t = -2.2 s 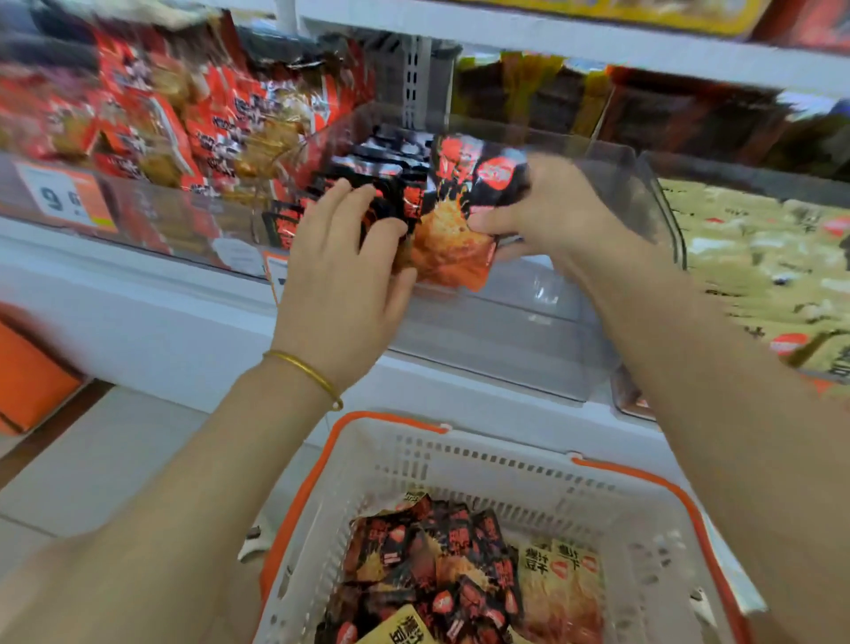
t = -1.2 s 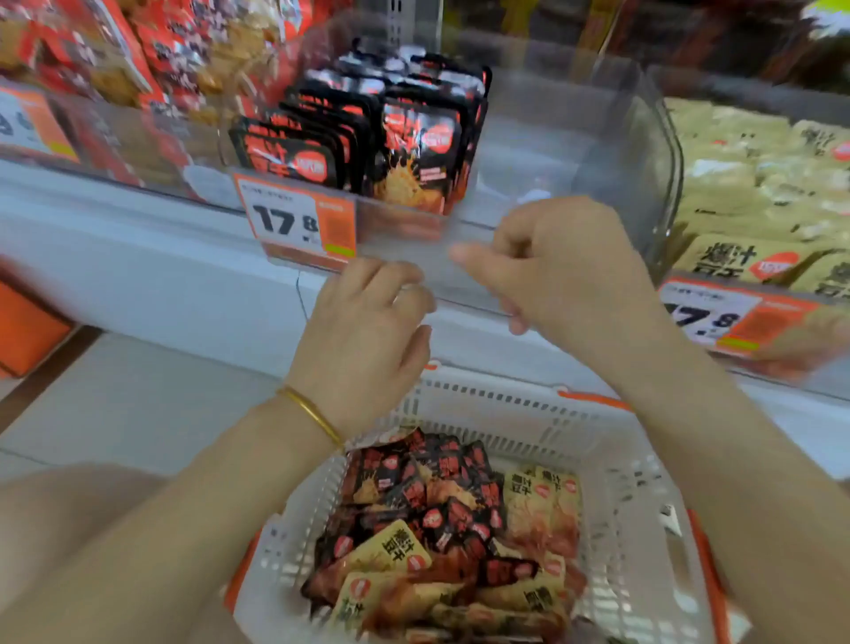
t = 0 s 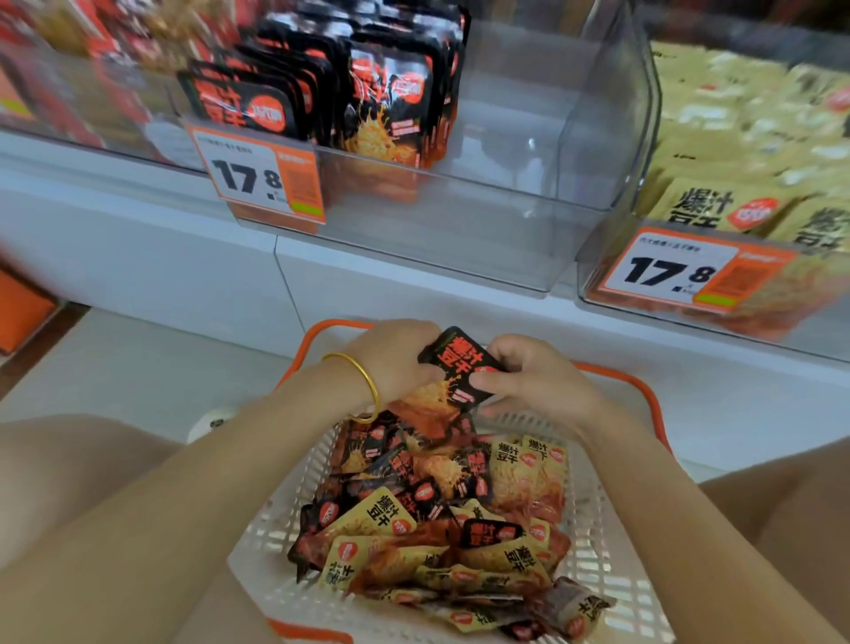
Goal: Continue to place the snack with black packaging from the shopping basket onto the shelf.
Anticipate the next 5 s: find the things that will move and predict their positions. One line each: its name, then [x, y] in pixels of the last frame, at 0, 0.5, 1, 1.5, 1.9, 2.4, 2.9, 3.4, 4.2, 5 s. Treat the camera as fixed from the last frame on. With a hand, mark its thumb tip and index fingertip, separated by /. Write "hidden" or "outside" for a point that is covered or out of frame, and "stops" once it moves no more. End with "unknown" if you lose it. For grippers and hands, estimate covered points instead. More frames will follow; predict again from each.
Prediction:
black snack packet: [445, 382] [460, 108] [397, 130] [383, 118] [379, 131] [379, 131] [379, 131] [379, 131] hidden hidden
black snack packet: [449, 474] [449, 474] [449, 474] [449, 474] [449, 474] [449, 474] [460, 395] [428, 392] [390, 113] [387, 121]
left hand: [444, 364]/[433, 353] [373, 101]/[375, 102] [347, 144]/[332, 144] [343, 144]/[328, 150] [441, 304]/[444, 284] [449, 394]/[451, 370] [440, 373]/[417, 332] [425, 362]/[439, 337] [334, 133]/[318, 116] [331, 129]/[321, 116]
right hand: [469, 382]/[483, 379] [482, 116]/[486, 97] [397, 135]/[422, 125] [386, 131]/[411, 131] [469, 337]/[479, 334] [465, 492]/[454, 433] [460, 394]/[461, 391] [460, 370]/[464, 316] [376, 138]/[398, 98] [369, 146]/[396, 133]

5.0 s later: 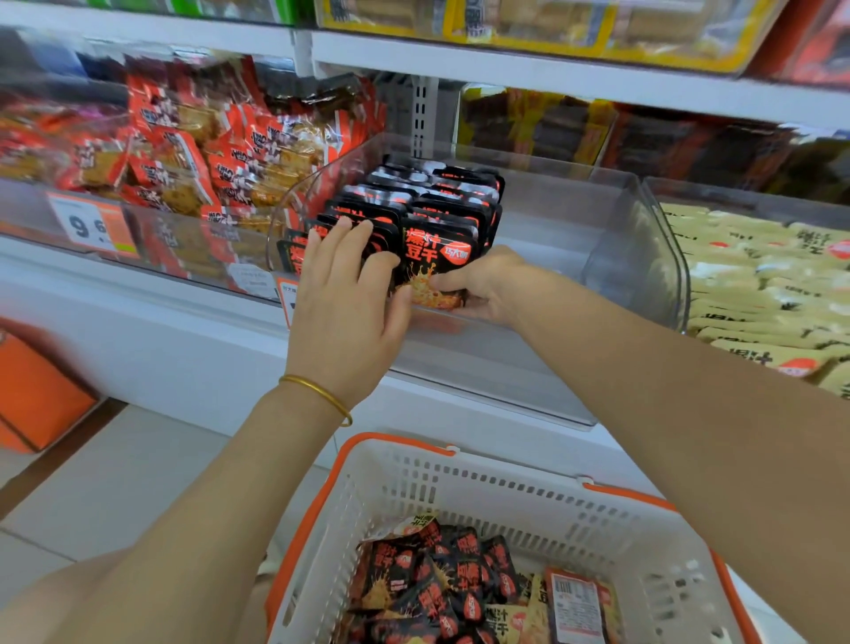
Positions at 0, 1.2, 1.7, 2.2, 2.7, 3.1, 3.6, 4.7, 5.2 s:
black snack packet: [437, 266] [434, 284] [434, 284] [434, 284] hidden hidden hidden hidden hidden
black snack packet: [576, 608] [575, 613] [539, 561] [517, 346] [438, 275] [435, 273] [436, 283] stops
black snack packet: hidden hidden hidden hidden hidden hidden hidden [470, 542] [505, 390]
left hand: [400, 285]/[387, 270] [496, 560]/[490, 552] [539, 552]/[543, 508] [475, 336]/[470, 316] [401, 311]/[392, 290] [399, 312]/[392, 293] [448, 448]/[447, 428] [476, 522]/[465, 479] [471, 357]/[467, 339]
right hand: [421, 286]/[442, 271] outside/[579, 586] [531, 530]/[523, 529] [523, 359]/[533, 368] [444, 303]/[465, 290] [428, 299]/[464, 309] [492, 441]/[535, 482] [502, 515]/[508, 500] [525, 405]/[525, 391]

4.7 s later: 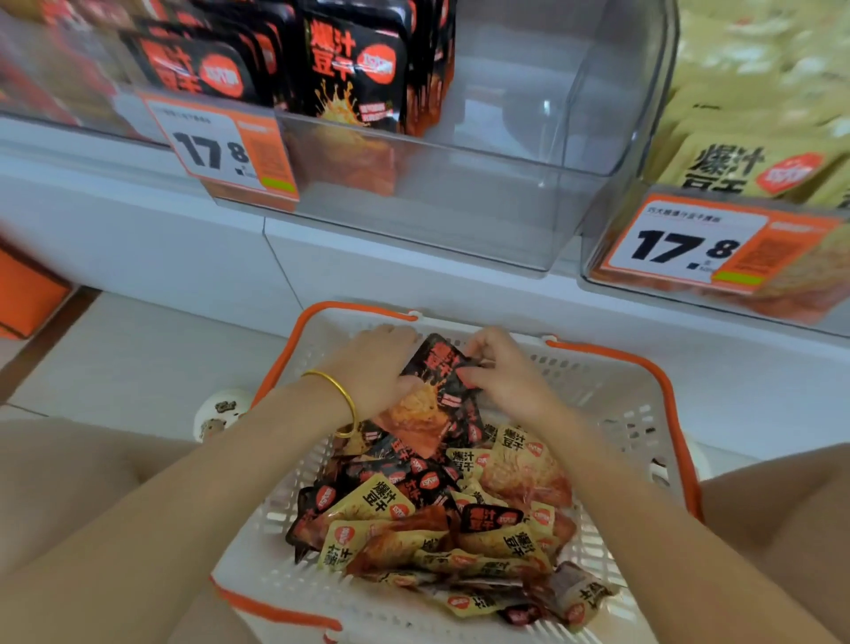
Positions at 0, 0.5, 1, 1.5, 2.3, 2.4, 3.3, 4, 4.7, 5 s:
black snack packet: [432, 396] [448, 236] [395, 103] [369, 108] [355, 114] [355, 114] [355, 114] hidden hidden hidden
black snack packet: hidden hidden hidden hidden hidden hidden [422, 8] [353, 110] [319, 126] [319, 126]
left hand: [424, 375]/[419, 337] [382, 180]/[379, 158] [318, 190]/[303, 102] [320, 199]/[307, 107] [399, 357]/[402, 328] [407, 355]/[411, 327] [284, 103]/[272, 49] [299, 193]/[303, 122] [385, 305]/[394, 275] [384, 295]/[389, 269]
right hand: [458, 370]/[463, 356] [447, 235]/[443, 216] [375, 103]/[412, 79] [338, 110]/[393, 104] [431, 475]/[443, 447] [424, 480]/[434, 465] [451, 56]/[455, 25] [357, 120]/[384, 123] [448, 422]/[458, 414] [428, 426]/[457, 411]

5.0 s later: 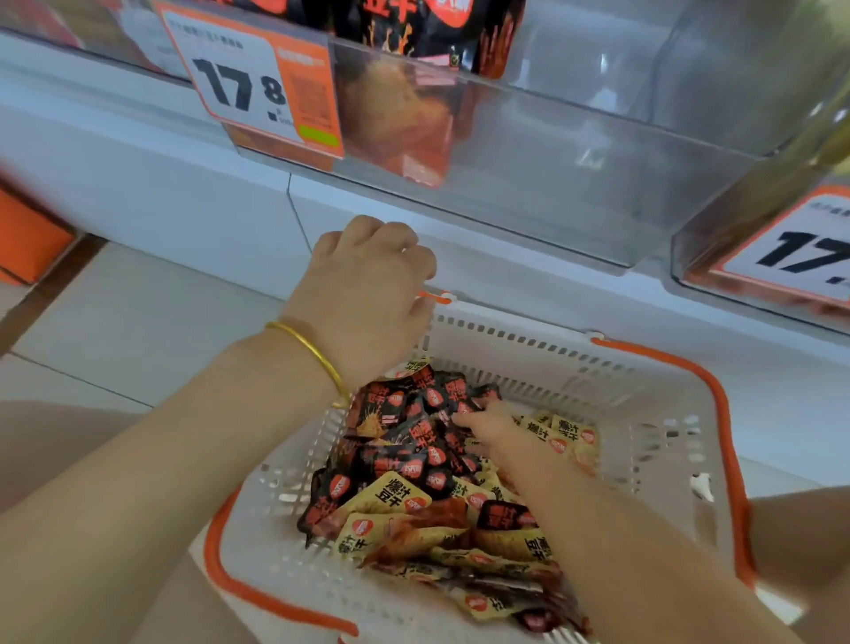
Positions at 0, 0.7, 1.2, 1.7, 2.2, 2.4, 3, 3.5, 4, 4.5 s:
black snack packet: hidden [463, 338] outside [406, 59] [396, 76] stops
black snack packet: hidden hidden hidden hidden hidden hidden [436, 378] outside [389, 55] [383, 95]
left hand: [432, 281]/[437, 249] [475, 299]/[444, 290] [331, 60]/outside [350, 119]/[337, 45] [438, 306]/[435, 279] [440, 316]/[435, 284] [455, 343]/[451, 305] [343, 26]/outside [329, 123]/[334, 46] [404, 207]/[413, 181]
right hand: [449, 417]/[479, 401] [502, 329]/[502, 308] outside [429, 52]/[475, 19] [475, 376]/[483, 381] [444, 440]/[456, 417] [463, 356]/[462, 358] outside [423, 7]/outside [471, 187]/[492, 204]

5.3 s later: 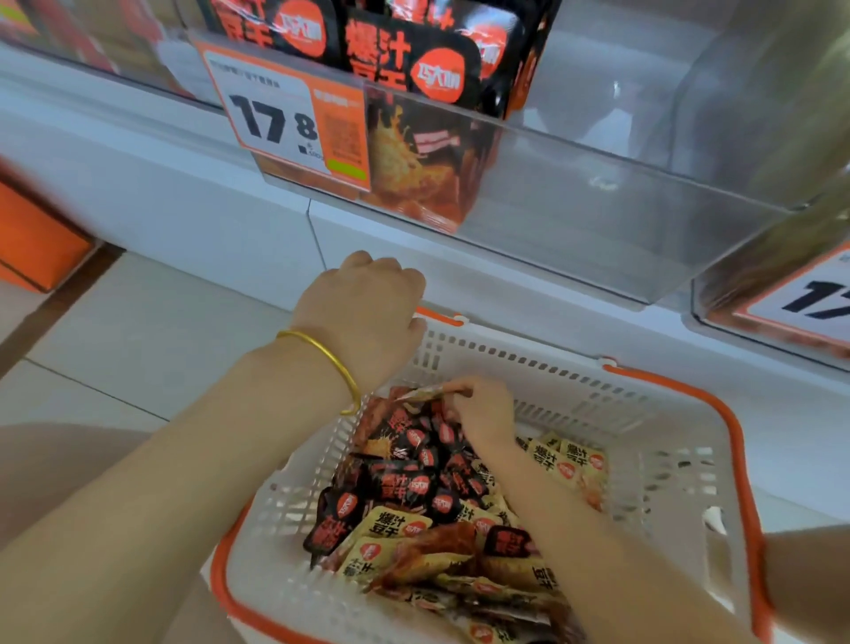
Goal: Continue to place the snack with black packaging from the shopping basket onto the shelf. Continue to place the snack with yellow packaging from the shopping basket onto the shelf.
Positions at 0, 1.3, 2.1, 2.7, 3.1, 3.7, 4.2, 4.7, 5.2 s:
yellow snack packet: [436, 393] outside outside outside outside outside outside outside hidden
yellow snack packet: [541, 477] [541, 477] [541, 477] [541, 477] [541, 477] [556, 463] outside outside outside
left hand: [426, 302]/[417, 279] outside outside [652, 470]/[635, 462] [588, 422]/[565, 422] [600, 453]/[593, 408] outside outside outside
right hand: [452, 394]/[442, 388] outside outside [691, 478]/[685, 475] [594, 500]/[588, 450] [609, 466]/[616, 468] outside outside outside

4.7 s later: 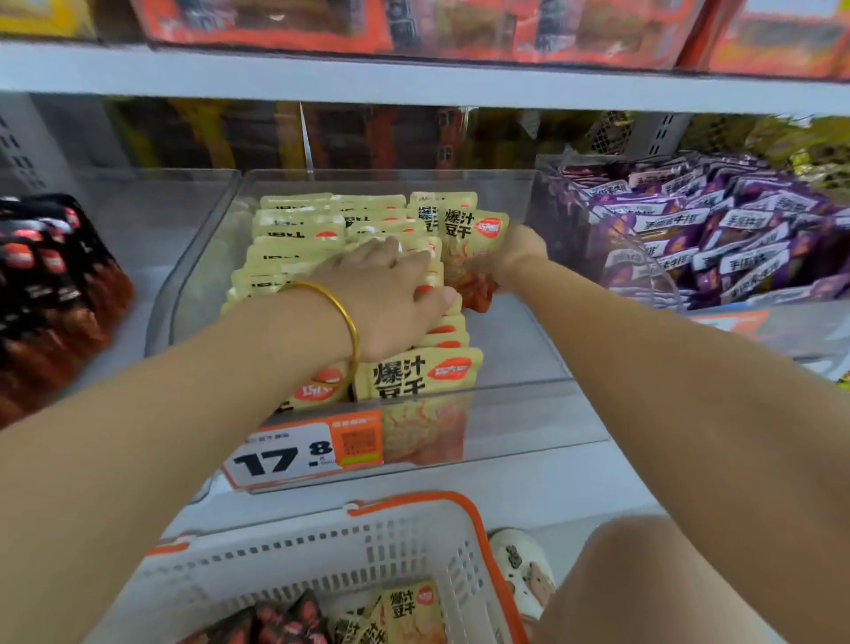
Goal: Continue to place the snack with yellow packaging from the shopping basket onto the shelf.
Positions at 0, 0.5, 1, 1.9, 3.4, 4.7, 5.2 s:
yellow snack packet: [471, 252] [451, 237] [437, 283] hidden hidden hidden hidden
yellow snack packet: [412, 616] [412, 616] [412, 616] outside [450, 247] hidden [420, 295]
yellow snack packet: hidden hidden hidden hidden [417, 608] outside [373, 583]
left hand: [448, 285]/[430, 242] [442, 279]/[428, 242] outside/[328, 631] outside [441, 266]/[418, 226] outside [371, 560]/[382, 556]
right hand: [459, 255]/[484, 243] [447, 250]/[477, 234] [342, 607]/[368, 612] outside [456, 254]/[468, 242] outside [406, 609]/[395, 536]

